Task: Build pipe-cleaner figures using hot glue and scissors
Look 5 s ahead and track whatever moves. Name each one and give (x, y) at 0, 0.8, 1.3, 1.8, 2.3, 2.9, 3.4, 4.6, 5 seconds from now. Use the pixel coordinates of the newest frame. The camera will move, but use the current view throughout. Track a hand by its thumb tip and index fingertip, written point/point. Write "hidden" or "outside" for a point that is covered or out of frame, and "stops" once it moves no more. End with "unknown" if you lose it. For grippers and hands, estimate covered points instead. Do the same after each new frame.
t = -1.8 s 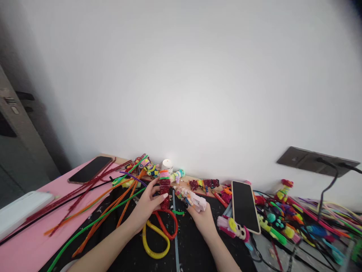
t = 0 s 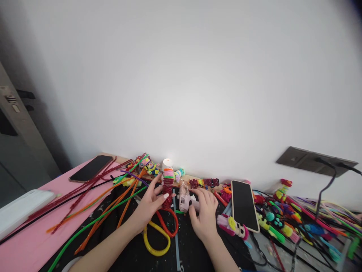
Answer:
red glittery pipe-cleaner figure with striped top: (167, 187) (193, 197) stops
purple pipe cleaner: (136, 177) (136, 177) (149, 188) (148, 188) (149, 185) (164, 194) (154, 188) (150, 194) (150, 194)
black pipe cleaner: hidden hidden hidden hidden hidden hidden hidden (109, 184) (110, 167)
left hand: (168, 193)/(161, 173) (161, 189)/(159, 169) (149, 178)/(148, 165) (148, 179)/(147, 165) (153, 182)/(154, 175) (166, 190)/(165, 177) (153, 183)/(154, 170) (114, 167)/(111, 158) (107, 151)/(80, 138)
right hand: (193, 206)/(191, 193) (190, 205)/(191, 196) (191, 204)/(191, 194) (191, 204)/(191, 192) (191, 203)/(192, 193) (191, 202)/(191, 197) (190, 202)/(190, 199) (191, 202)/(191, 200) (191, 202)/(191, 197)

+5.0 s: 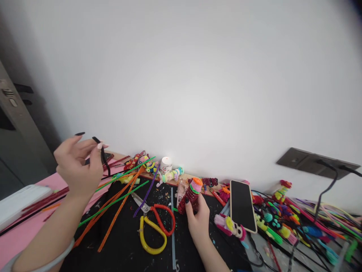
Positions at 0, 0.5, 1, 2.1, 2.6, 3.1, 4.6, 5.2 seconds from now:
red glittery pipe-cleaner figure with striped top: (191, 196) (191, 195) (181, 197) (169, 179) (171, 181) (171, 181) (170, 181) (165, 176)
pale pink hot glue gun: (182, 193) (182, 193) (182, 193) (195, 193) (191, 195) (190, 193) (189, 191) (186, 193)
black pipe cleaner: (106, 163) (144, 201) hidden hidden hidden hidden hidden hidden
left hand: (104, 148)/(76, 134) (158, 182)/(160, 167) (177, 212)/(180, 185) (171, 184)/(169, 174) (171, 186)/(168, 173) (170, 186)/(167, 172) (168, 184)/(165, 170) (164, 180)/(159, 166)
right hand: (188, 201)/(189, 196) (188, 201)/(188, 197) (180, 207)/(182, 208) (191, 199)/(191, 190) (187, 204)/(186, 198) (188, 203)/(184, 199) (187, 200)/(185, 193) (195, 206)/(193, 191)

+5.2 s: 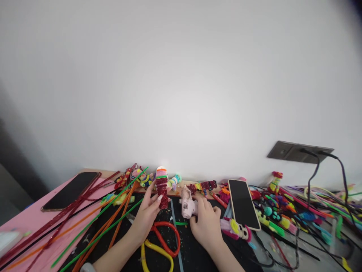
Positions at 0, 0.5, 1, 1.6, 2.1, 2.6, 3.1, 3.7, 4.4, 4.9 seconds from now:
red glittery pipe-cleaner figure with striped top: (162, 188) (141, 173) (142, 175) (169, 201) (171, 208) (173, 209) (175, 211) stops
black pipe cleaner: hidden (145, 227) (170, 216) (199, 204) (193, 210) (189, 220) (187, 220) (190, 226) (189, 222) (188, 221)
left hand: (162, 194)/(154, 178) (141, 180)/(137, 164) (144, 183)/(147, 169) (170, 211)/(175, 200) (169, 215)/(176, 208) (177, 223)/(181, 207) (179, 228)/(183, 205) (180, 230)/(184, 204) (177, 226)/(182, 207) (170, 225)/(178, 212)
right hand: (198, 215)/(193, 199) (157, 220)/(150, 219) unknown

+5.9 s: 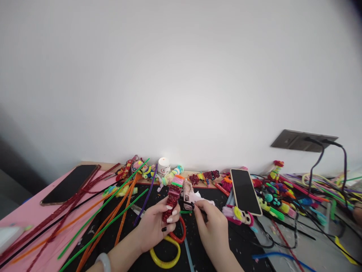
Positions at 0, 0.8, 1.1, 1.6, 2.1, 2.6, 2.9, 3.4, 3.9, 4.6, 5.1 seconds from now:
red glittery pipe-cleaner figure with striped top: (173, 199) (179, 201) (180, 202) (180, 203) (180, 203) (177, 201) (175, 202) (177, 208) (177, 209) (177, 210) (179, 214)
black pipe cleaner: (195, 206) (194, 210) (193, 211) (193, 212) (194, 213) (193, 212) (189, 212) (187, 217) hidden hidden hidden
left hand: (173, 209)/(174, 207) (181, 213)/(179, 189) (178, 206)/(178, 189) (175, 207)/(177, 190) (175, 204)/(178, 189) (172, 200)/(178, 207) (172, 200)/(171, 216) (172, 205)/(167, 224) (172, 206)/(171, 222) (172, 205)/(164, 228) (174, 209)/(177, 224)
right hand: (198, 206)/(194, 209) (195, 210)/(191, 213) (195, 211)/(191, 218) (193, 212)/(190, 219) (193, 212)/(190, 217) (193, 212)/(188, 216) (192, 213)/(185, 214) (188, 214)/(182, 218) (186, 216)/(184, 224) (187, 218)/(184, 225) (185, 219)/(183, 226)

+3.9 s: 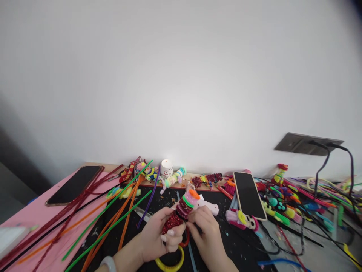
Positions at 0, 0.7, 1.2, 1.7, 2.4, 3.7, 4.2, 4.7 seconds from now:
red glittery pipe-cleaner figure with striped top: (181, 212) (181, 213) (183, 217) (179, 211) (184, 222) (187, 234) stops
left hand: (176, 209)/(175, 225) (176, 208)/(168, 231) (178, 212)/(181, 227) (173, 208)/(168, 229) (179, 216)/(176, 237) (182, 225)/(199, 210) stops

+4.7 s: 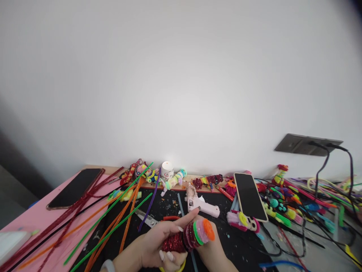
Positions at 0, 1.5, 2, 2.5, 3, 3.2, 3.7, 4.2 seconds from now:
red glittery pipe-cleaner figure with striped top: (187, 238) (176, 207) (179, 208) (180, 209) (181, 211) (179, 209) (178, 204) (179, 202)
black pipe cleaner: hidden (189, 214) (190, 214) (189, 215) (190, 215) (192, 215) (191, 215) (194, 206)
left hand: (184, 230)/(200, 213) (173, 201)/(175, 213) (175, 203)/(180, 191) (176, 206)/(184, 193) (177, 208)/(188, 201) (175, 205)/(182, 191) (179, 205)/(172, 186) (182, 206)/(168, 183)
right hand: (186, 227)/(187, 229) (195, 219)/(187, 212) (193, 220)/(187, 211) (194, 219)/(186, 217) (193, 219)/(186, 219) (196, 218)/(188, 213) (196, 217)/(189, 213) (201, 212)/(194, 207)

